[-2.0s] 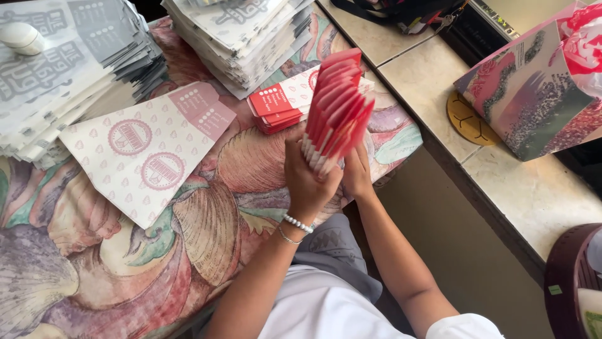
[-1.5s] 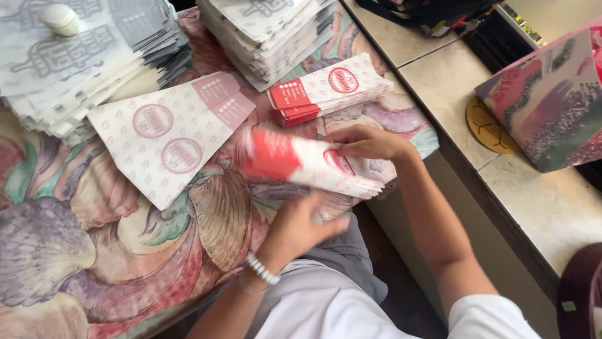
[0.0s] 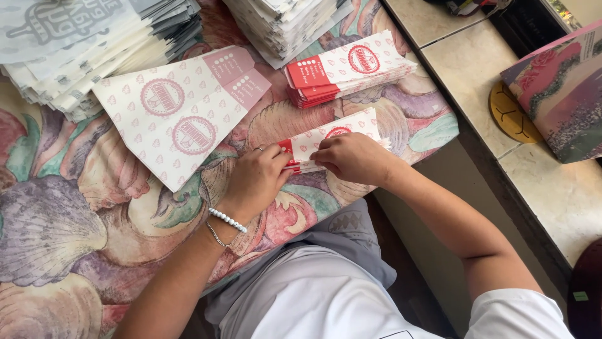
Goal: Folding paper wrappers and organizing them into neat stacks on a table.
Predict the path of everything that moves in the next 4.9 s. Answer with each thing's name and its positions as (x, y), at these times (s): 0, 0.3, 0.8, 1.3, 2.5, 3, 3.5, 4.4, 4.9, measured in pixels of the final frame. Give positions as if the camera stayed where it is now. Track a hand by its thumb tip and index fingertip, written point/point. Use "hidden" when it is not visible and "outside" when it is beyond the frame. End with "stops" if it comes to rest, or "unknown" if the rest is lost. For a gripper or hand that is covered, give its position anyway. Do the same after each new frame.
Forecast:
right hand: (318, 164)/(323, 164) (317, 169)/(322, 168) (314, 171)/(322, 168) (313, 167)/(323, 165) (311, 169)/(314, 166) (323, 167)/(323, 163) (339, 162)/(336, 160) (334, 163)/(334, 161) (333, 169)/(336, 168)

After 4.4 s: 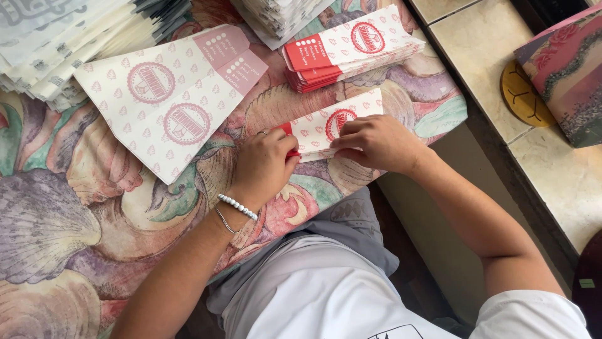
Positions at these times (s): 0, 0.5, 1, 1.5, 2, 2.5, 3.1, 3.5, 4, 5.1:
stack of folded red and white wrappers: (324, 128) (325, 128) (324, 134) (331, 118) (356, 101) (366, 117) (353, 85) (352, 93) (343, 82) (344, 85)
left hand: (294, 159)/(293, 153) (297, 164)/(294, 149) (299, 165)/(303, 126) (303, 149)/(334, 74) (377, 120)/(339, 93) (362, 123)/(337, 114) (351, 115)/(326, 131) (356, 119)/(321, 89) (340, 123)/(310, 105) (326, 98)/(320, 99)
right hand: (336, 151)/(336, 149) (335, 157)/(338, 156) (335, 158)/(337, 148) (352, 114)/(335, 114) (355, 126)/(370, 93) (358, 130)/(346, 116) (352, 139)/(412, 2) (336, 116)/(350, 46) (338, 115)/(343, 70) (351, 111)/(343, 93)

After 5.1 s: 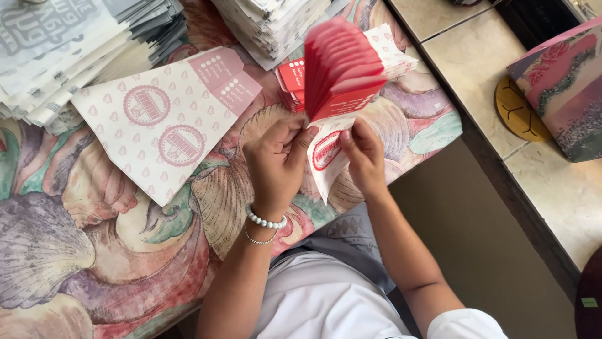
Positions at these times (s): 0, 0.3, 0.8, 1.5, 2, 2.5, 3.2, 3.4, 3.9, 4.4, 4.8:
stack of folded red and white wrappers: (337, 108) (328, 158) (331, 151) (328, 150) (329, 149) (328, 150) (331, 149) (331, 150) (333, 151) (368, 80) (359, 51)
left hand: (317, 124)/(311, 124) (324, 215)/(297, 229) (291, 175)/(295, 149) (295, 165)/(296, 160) (302, 196)/(322, 169) (303, 201)/(323, 169) (296, 192)/(303, 125) (296, 188)/(293, 148) (307, 193)/(298, 152) (331, 132)/(321, 93) (341, 102)/(321, 44)
right hand: (345, 132)/(337, 114) (344, 138)/(328, 138) (335, 134)/(325, 125) (358, 174)/(325, 124) (347, 175)/(340, 171) (368, 175)/(354, 169) (370, 172)/(353, 168) (367, 131)/(367, 108) (340, 103)/(307, 49) (435, 72)/(411, 61) (409, 35)/(415, 20)

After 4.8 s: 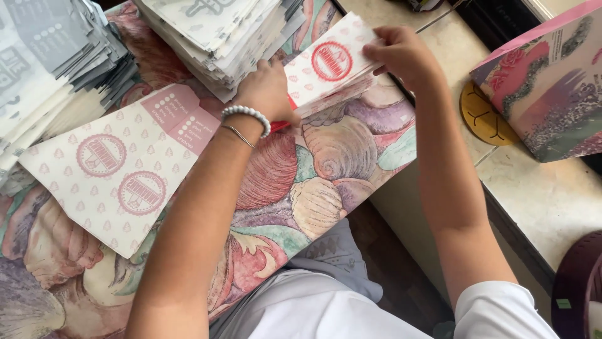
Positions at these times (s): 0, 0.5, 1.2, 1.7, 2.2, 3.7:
stack of folded red and white wrappers: (317, 73) (313, 82) (312, 88) (312, 89) (321, 62) (331, 43)
stack of folded red and white wrappers: (326, 96) (326, 96) (326, 96) (326, 96) (333, 80) (323, 37)
left hand: (303, 128)/(277, 70) (284, 124)/(274, 90) (290, 129)/(278, 72) (293, 123)/(281, 78) (313, 91)/(328, 23) (324, 76)/(296, 69)
right hand: (365, 53)/(372, 36) (355, 104)/(364, 25) (322, 109)/(317, 105) (316, 80)/(289, 33) (333, 57)/(308, 54) (334, 71)/(326, 52)

